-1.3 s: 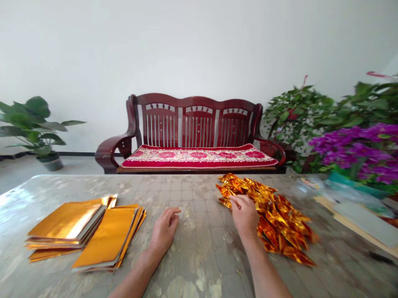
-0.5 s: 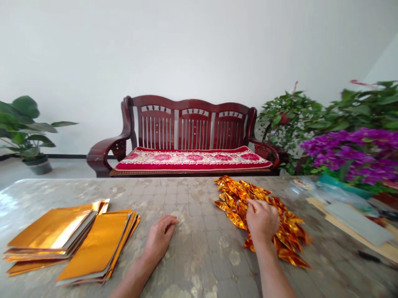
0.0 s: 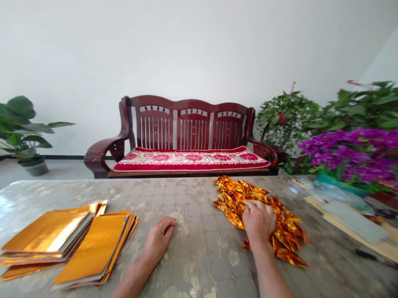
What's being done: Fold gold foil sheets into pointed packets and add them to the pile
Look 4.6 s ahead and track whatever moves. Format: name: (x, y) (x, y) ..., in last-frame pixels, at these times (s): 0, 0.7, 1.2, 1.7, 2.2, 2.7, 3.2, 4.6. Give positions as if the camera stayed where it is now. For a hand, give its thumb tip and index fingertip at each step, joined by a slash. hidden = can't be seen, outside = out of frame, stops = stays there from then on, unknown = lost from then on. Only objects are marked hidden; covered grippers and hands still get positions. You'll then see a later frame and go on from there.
left hand: (172, 226)/(177, 227) (173, 226)/(178, 228) (163, 215)/(168, 213) (107, 227)/(106, 214) (105, 230)/(105, 225) (112, 227)/(106, 222) (105, 224)/(108, 227) (117, 224)/(118, 228)
right hand: (249, 205)/(244, 201) (252, 207)/(245, 201) (205, 220)/(195, 223) (206, 225)/(196, 227) stops

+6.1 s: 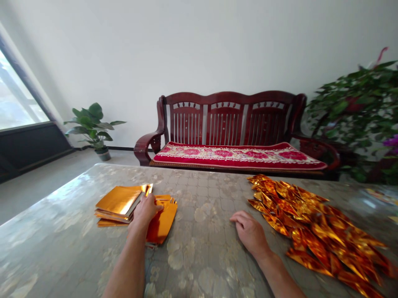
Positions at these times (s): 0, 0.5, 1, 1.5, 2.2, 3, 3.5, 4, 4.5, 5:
gold foil sheet with white back: (160, 221) (160, 220) (206, 220) (223, 208) (218, 210) stops
left hand: (160, 206)/(155, 202) (157, 204)/(156, 206) (200, 203)/(198, 193) (207, 214)/(212, 216) (214, 226)/(215, 228) (208, 223)/(207, 229) (209, 221)/(208, 228) (207, 222)/(207, 226) (207, 221)/(204, 226) (207, 221)/(203, 225)
right hand: (239, 222)/(230, 222) (239, 222)/(230, 223) (225, 223)/(226, 203) (236, 221)/(230, 220) (229, 225)/(229, 228) (229, 225)/(231, 231) (230, 223)/(232, 229) stops

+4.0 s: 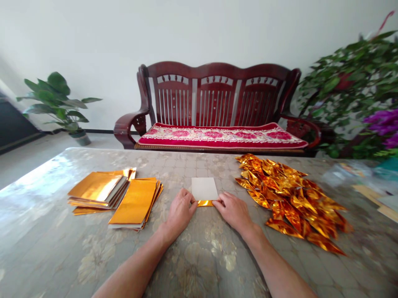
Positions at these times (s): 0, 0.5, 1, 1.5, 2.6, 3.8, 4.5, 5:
left hand: (195, 202)/(194, 206) (194, 201)/(191, 205) (194, 200)/(191, 204) (202, 209)/(206, 207) (198, 215)/(201, 215) (204, 206)/(207, 198) (203, 206)/(206, 206) (199, 200)/(199, 204)
right hand: (215, 200)/(219, 206) (215, 200)/(220, 206) (216, 200)/(221, 205) (215, 199)/(220, 199) (219, 200)/(221, 198) (215, 206)/(207, 198) (212, 205)/(210, 206) (217, 201)/(215, 203)

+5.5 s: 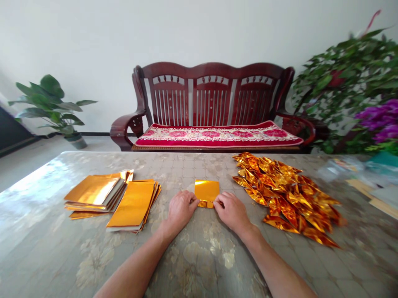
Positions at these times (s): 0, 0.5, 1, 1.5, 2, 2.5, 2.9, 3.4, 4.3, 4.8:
left hand: (197, 200)/(194, 204) (196, 200)/(193, 204) (197, 201)/(192, 204) (200, 201)/(201, 201) (204, 212)/(207, 204) (202, 214)/(205, 209) (195, 213)/(197, 209) (196, 211)/(198, 208) (197, 203)/(193, 193) (198, 197)/(196, 199)
right hand: (218, 201)/(218, 206) (217, 201)/(218, 206) (217, 202)/(218, 205) (217, 202)/(218, 202) (217, 200)/(217, 200) (213, 199)/(215, 185) (223, 196)/(221, 188) (219, 200)/(220, 198) (219, 201)/(220, 195) (218, 196)/(221, 191)

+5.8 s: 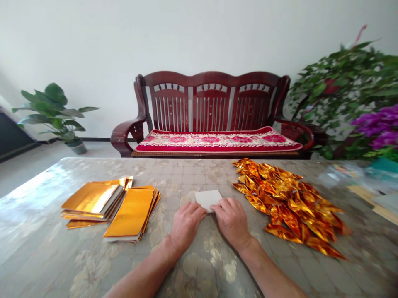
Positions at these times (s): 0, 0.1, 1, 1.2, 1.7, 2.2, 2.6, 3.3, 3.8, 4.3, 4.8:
gold foil sheet with white back: (208, 200) (208, 201) (209, 202) (209, 202) (208, 202) (208, 202) (207, 202) (209, 201) (209, 209) (205, 213) (206, 204)
left hand: (205, 213)/(208, 216) (204, 213)/(206, 215) (201, 209)/(197, 214) (201, 208)/(196, 214) (200, 207)/(194, 213) (200, 207)/(201, 202) (205, 221)/(209, 214) (199, 223)/(205, 216) (200, 209)/(204, 202) (195, 206)/(204, 201) (203, 221)/(209, 213)
right hand: (216, 207)/(211, 209) (214, 209)/(211, 211) (221, 208)/(220, 210) (221, 208)/(220, 210) (220, 206)/(220, 208) (219, 206)/(219, 206) (218, 207)/(218, 202) (222, 207)/(216, 203) (216, 210)/(209, 211) (211, 213)/(203, 214) (215, 211)/(208, 210)

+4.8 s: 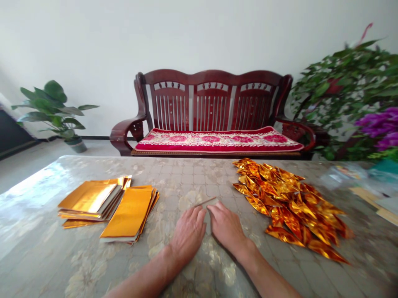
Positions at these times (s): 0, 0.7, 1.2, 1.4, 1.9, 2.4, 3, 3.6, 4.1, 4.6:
left hand: (202, 222)/(208, 214) (200, 228)/(206, 212) (201, 207)/(201, 211) (199, 207)/(200, 208) (195, 206)/(197, 199) (194, 204)/(196, 196) (194, 204)/(194, 194) (194, 204)/(193, 193) (194, 204)/(194, 193) (198, 208)/(199, 207)
right hand: (215, 212)/(207, 211) (220, 218)/(213, 217) (219, 205)/(218, 211) (219, 204)/(218, 210) (216, 204)/(217, 209) (216, 205)/(218, 208) (218, 205)/(219, 202) (225, 205)/(222, 196) (223, 210)/(217, 199) (221, 204)/(217, 194)

